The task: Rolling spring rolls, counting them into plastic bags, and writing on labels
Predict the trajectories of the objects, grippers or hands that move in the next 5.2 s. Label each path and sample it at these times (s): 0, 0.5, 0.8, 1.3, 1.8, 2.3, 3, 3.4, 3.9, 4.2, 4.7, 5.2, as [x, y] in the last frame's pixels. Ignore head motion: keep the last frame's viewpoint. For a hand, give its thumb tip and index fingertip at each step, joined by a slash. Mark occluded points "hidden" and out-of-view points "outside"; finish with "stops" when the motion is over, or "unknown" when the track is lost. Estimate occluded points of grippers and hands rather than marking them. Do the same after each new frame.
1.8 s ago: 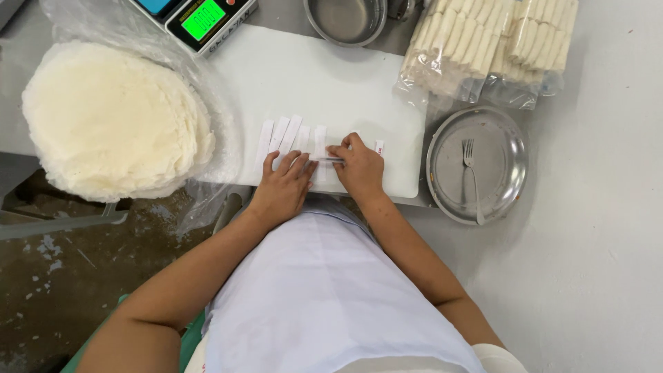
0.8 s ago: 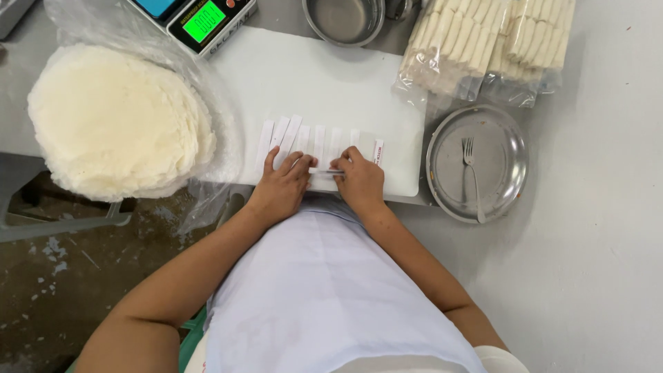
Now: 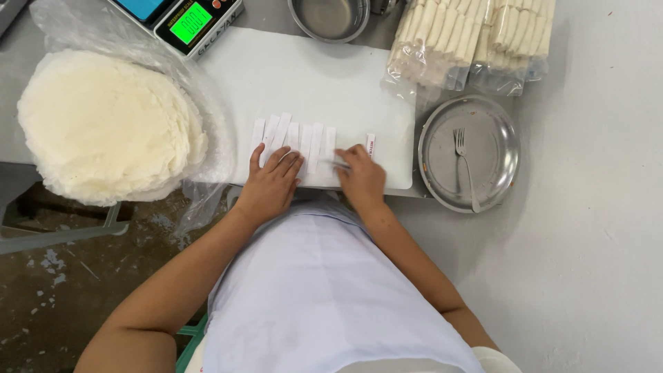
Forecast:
clear ballpoint pen with black end: [340, 165] [373, 136] [381, 175] [385, 149] [364, 148] [397, 132] [360, 169] [408, 151] [446, 142] [576, 147] [463, 139] [394, 156]
left hand: [298, 181]/[302, 159] [306, 174]/[311, 159] [340, 150]/[359, 160] [360, 163]/[356, 158] [332, 164]/[326, 157] [294, 152]/[300, 157] [322, 173]/[335, 165] [378, 166]/[370, 181] [391, 164]/[407, 148] [397, 179]/[384, 199] [352, 96]/[362, 78] [334, 187]/[348, 170]
right hand: [337, 169]/[336, 155] [364, 154]/[373, 145] [359, 168]/[367, 170] [358, 153]/[368, 156] [342, 148]/[349, 148] [387, 127]/[386, 124] [363, 183]/[350, 162] [429, 139]/[412, 143] [448, 131]/[426, 143] [602, 145]/[592, 146] [473, 139]/[460, 121] [379, 134]/[382, 150]

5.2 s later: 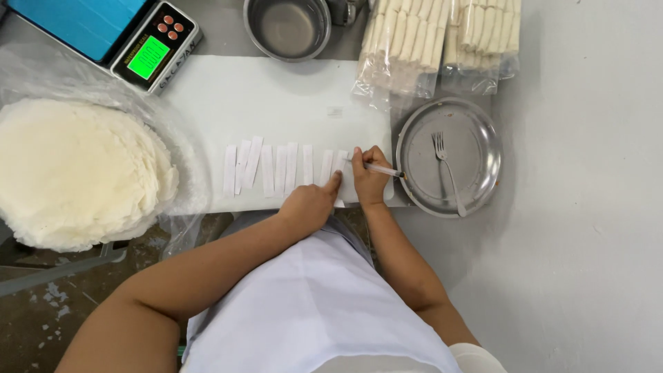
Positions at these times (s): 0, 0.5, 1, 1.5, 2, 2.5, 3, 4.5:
clear ballpoint pen with black end: [376, 168] [369, 168] [359, 167] [347, 162] [342, 162] [342, 157] [323, 158] [352, 131]
left hand: [318, 205]/[331, 186] [317, 203]/[330, 185] [308, 206]/[325, 182] [303, 208]/[323, 179] [294, 211]/[307, 184] [291, 210]/[305, 183] [284, 206]/[287, 177] [309, 208]/[321, 172]
right hand: [359, 147]/[363, 163] [357, 150]/[360, 164] [339, 150]/[347, 165] [326, 146]/[332, 160] [319, 149]/[328, 161] [322, 139]/[327, 155] [299, 145]/[312, 157] [324, 116]/[331, 126]

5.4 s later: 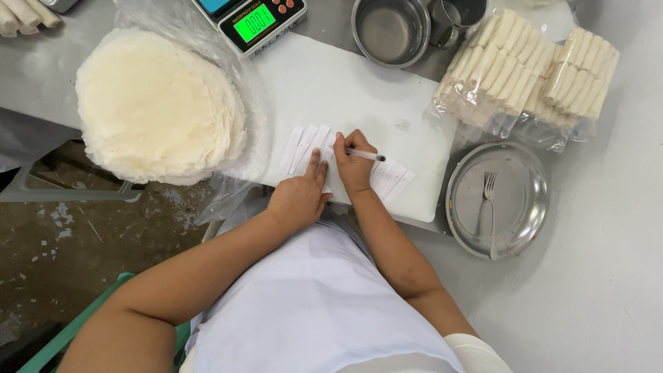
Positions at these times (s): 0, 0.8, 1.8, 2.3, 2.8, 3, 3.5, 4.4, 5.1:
clear ballpoint pen with black end: [357, 152] [356, 150] [354, 139] [347, 144] [334, 138] [335, 138] [330, 127] [385, 119] [352, 172]
left hand: [328, 197]/[323, 164] [328, 195]/[324, 164] [328, 195]/[329, 164] [323, 185]/[313, 157] [323, 190]/[314, 156] [323, 192]/[314, 157] [320, 191]/[314, 152] [311, 181]/[299, 145] [286, 153]/[289, 152]
right hand: [340, 134]/[344, 150] [340, 134]/[345, 152] [333, 122]/[338, 138] [329, 128]/[336, 145] [313, 123]/[323, 139] [315, 124]/[324, 140] [304, 115]/[313, 130] [374, 97]/[364, 108] [332, 153]/[321, 148]

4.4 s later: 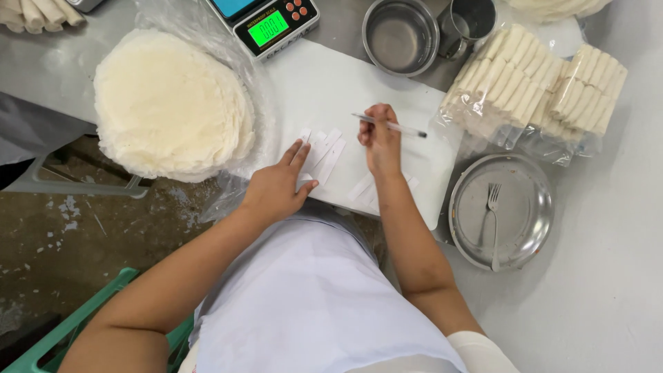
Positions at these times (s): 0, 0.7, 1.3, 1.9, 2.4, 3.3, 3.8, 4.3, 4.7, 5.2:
clear ballpoint pen with black end: [391, 125] [356, 176] [369, 176] [377, 167] [369, 170] [414, 201] [414, 196] [416, 194] [421, 189] [395, 174]
bunch of white paper label strips: [325, 157] [329, 156] [333, 160] [326, 156] [326, 156] [378, 183] [374, 181] [391, 179] [391, 172] [391, 172]
left hand: [315, 183]/[305, 147] [292, 155]/[295, 154] [310, 164]/[305, 157] [336, 199]/[344, 191] [334, 198]/[341, 191] [376, 189]/[368, 179] [361, 172]/[357, 168] [372, 183]/[374, 171] [358, 184]/[366, 180] [362, 202]/[366, 182]
right hand: [381, 103]/[371, 115] [337, 156]/[327, 152] [348, 157]/[354, 156] [357, 145]/[351, 161] [348, 150]/[349, 168] [379, 182]/[395, 174] [385, 176]/[398, 172] [385, 174]/[399, 169] [417, 159]/[400, 159] [375, 153]/[378, 171]

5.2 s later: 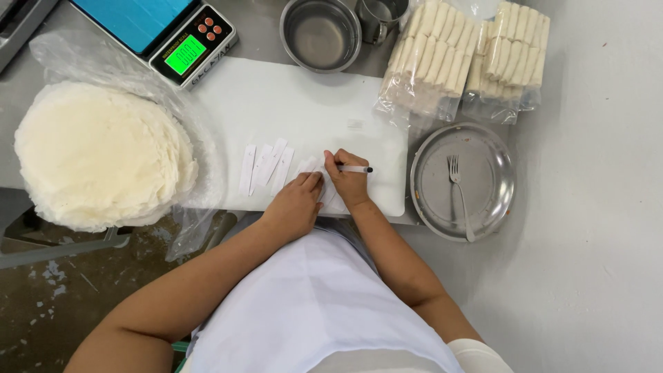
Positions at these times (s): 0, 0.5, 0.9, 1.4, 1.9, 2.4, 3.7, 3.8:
clear ballpoint pen with black end: [349, 168] [387, 153] [375, 175] [399, 168] [447, 163] [471, 178] [352, 171] [359, 170]
small clear pen cap: [354, 124] [354, 124] [354, 124] [369, 130] [387, 138] [412, 158] hidden hidden
bunch of white paper label strips: [300, 170] [300, 170] [305, 177] [323, 179] [323, 179] [323, 179] [322, 174] [309, 175]
left hand: [321, 203]/[321, 183] [314, 203]/[324, 179] [290, 202]/[272, 164] [345, 139]/[353, 117] [388, 136]/[396, 139] [408, 159]/[416, 155] [325, 184]/[316, 158] [331, 185]/[317, 157]
right hand: [325, 151]/[333, 169] [380, 134]/[362, 148] [360, 169]/[350, 177] [396, 149]/[382, 169] [437, 151]/[431, 153] [460, 169]/[457, 171] [347, 177]/[345, 163] [353, 174]/[351, 162]

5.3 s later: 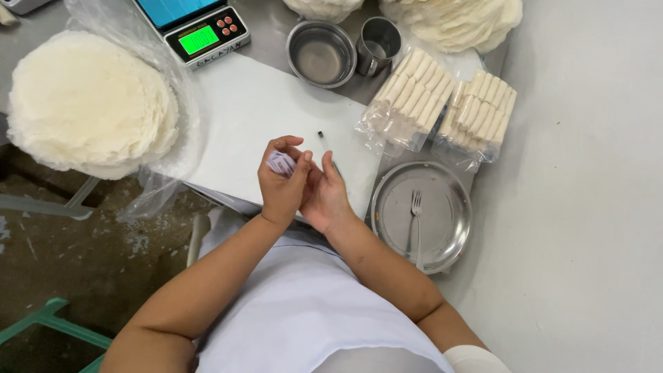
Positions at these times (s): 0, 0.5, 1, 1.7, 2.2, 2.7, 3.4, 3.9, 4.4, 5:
bunch of white paper label strips: [281, 163] [242, 84] outside hidden hidden [231, 129] [210, 145] [233, 147] [277, 98] [366, 75]
stacked plastic bags of spring rolls: outside outside outside outside outside [271, 147] [284, 155] [278, 149] [273, 162] [273, 162]
left hand: [310, 152]/[300, 142] [269, 85]/[263, 82] outside outside outside [241, 133]/[237, 125] [220, 153]/[225, 138] [243, 154]/[243, 142] [281, 121]/[300, 114] [364, 85]/[362, 93]
right hand: [333, 148]/[290, 150] [298, 99]/[270, 99] outside outside outside [279, 130]/[298, 129] [302, 150]/[311, 139] [287, 145]/[302, 132] [446, 120]/[449, 123] [325, 175]/[340, 158]

